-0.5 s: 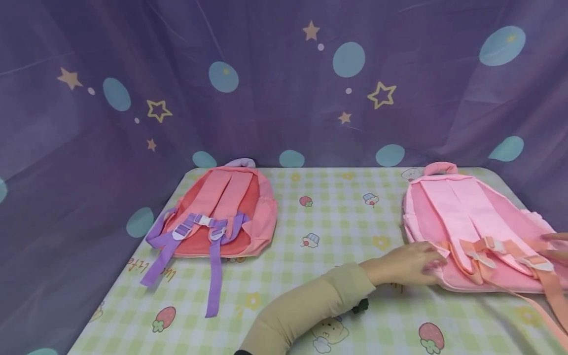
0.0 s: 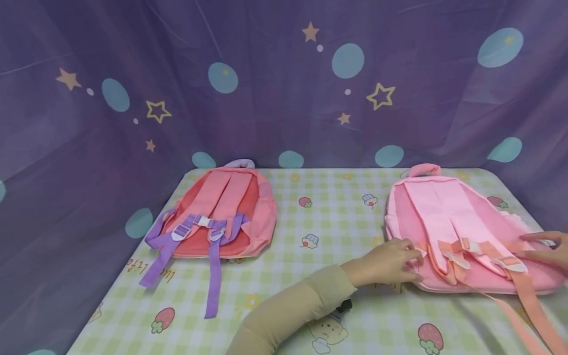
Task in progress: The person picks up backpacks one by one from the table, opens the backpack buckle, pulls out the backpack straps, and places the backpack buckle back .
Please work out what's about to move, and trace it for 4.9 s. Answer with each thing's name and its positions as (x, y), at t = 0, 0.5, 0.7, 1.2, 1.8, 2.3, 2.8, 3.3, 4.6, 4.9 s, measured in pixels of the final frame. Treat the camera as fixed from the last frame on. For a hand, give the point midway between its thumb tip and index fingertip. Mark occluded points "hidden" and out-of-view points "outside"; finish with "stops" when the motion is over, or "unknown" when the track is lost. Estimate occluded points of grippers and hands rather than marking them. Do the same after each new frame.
light pink backpack with peach straps: (461, 232) (444, 231) (434, 230) (406, 227) (380, 225) (361, 223) (348, 222) (339, 221) stops
left hand: (415, 274) (394, 271) (384, 270) (353, 263) (324, 256) (304, 253) (291, 253) (282, 251) (304, 229) (313, 227)

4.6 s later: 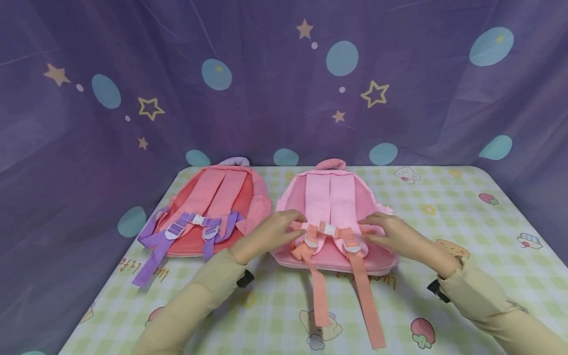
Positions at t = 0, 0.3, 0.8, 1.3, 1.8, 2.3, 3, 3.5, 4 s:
left hand: (299, 227) (308, 225) (317, 226) (318, 227) (317, 228) (319, 226) (320, 228) (319, 228) (313, 223)
right hand: (355, 231) (340, 232) (327, 228) (326, 230) (325, 230) (326, 228) (328, 230) (330, 230) (337, 230)

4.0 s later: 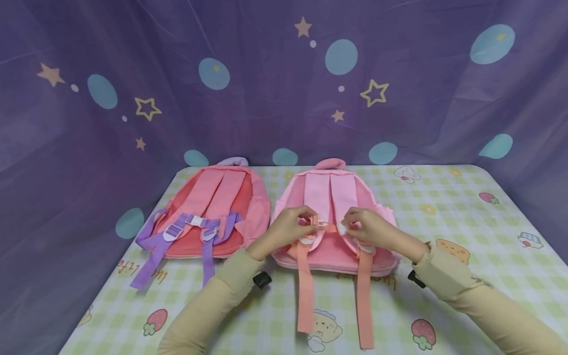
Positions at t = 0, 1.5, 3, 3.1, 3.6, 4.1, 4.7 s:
white plastic pronged buckle clip: (319, 223) (308, 213) (318, 220) stops
left hand: (313, 223) (301, 215) (311, 221) stops
right hand: (337, 230) (335, 232) (322, 223) (323, 223) (324, 221) (321, 220) (326, 220)

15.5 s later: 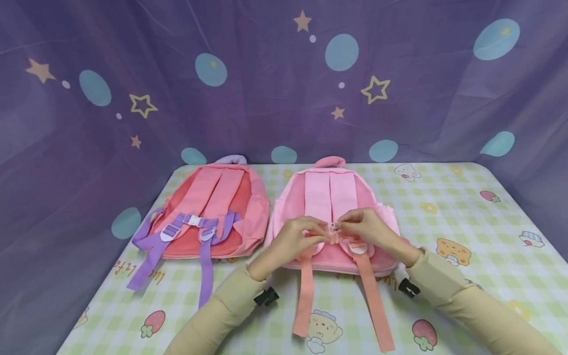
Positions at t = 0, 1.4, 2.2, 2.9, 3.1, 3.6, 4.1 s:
white plastic pronged buckle clip: (334, 227) (335, 230) (337, 230) (338, 235) (338, 237) (339, 237) (341, 245)
left hand: (323, 238) (313, 226) (322, 227) (321, 223) (319, 222) (317, 221) (314, 221)
right hand: (331, 226) (334, 230) (336, 229) (336, 232) (337, 234) (337, 236) (339, 242)

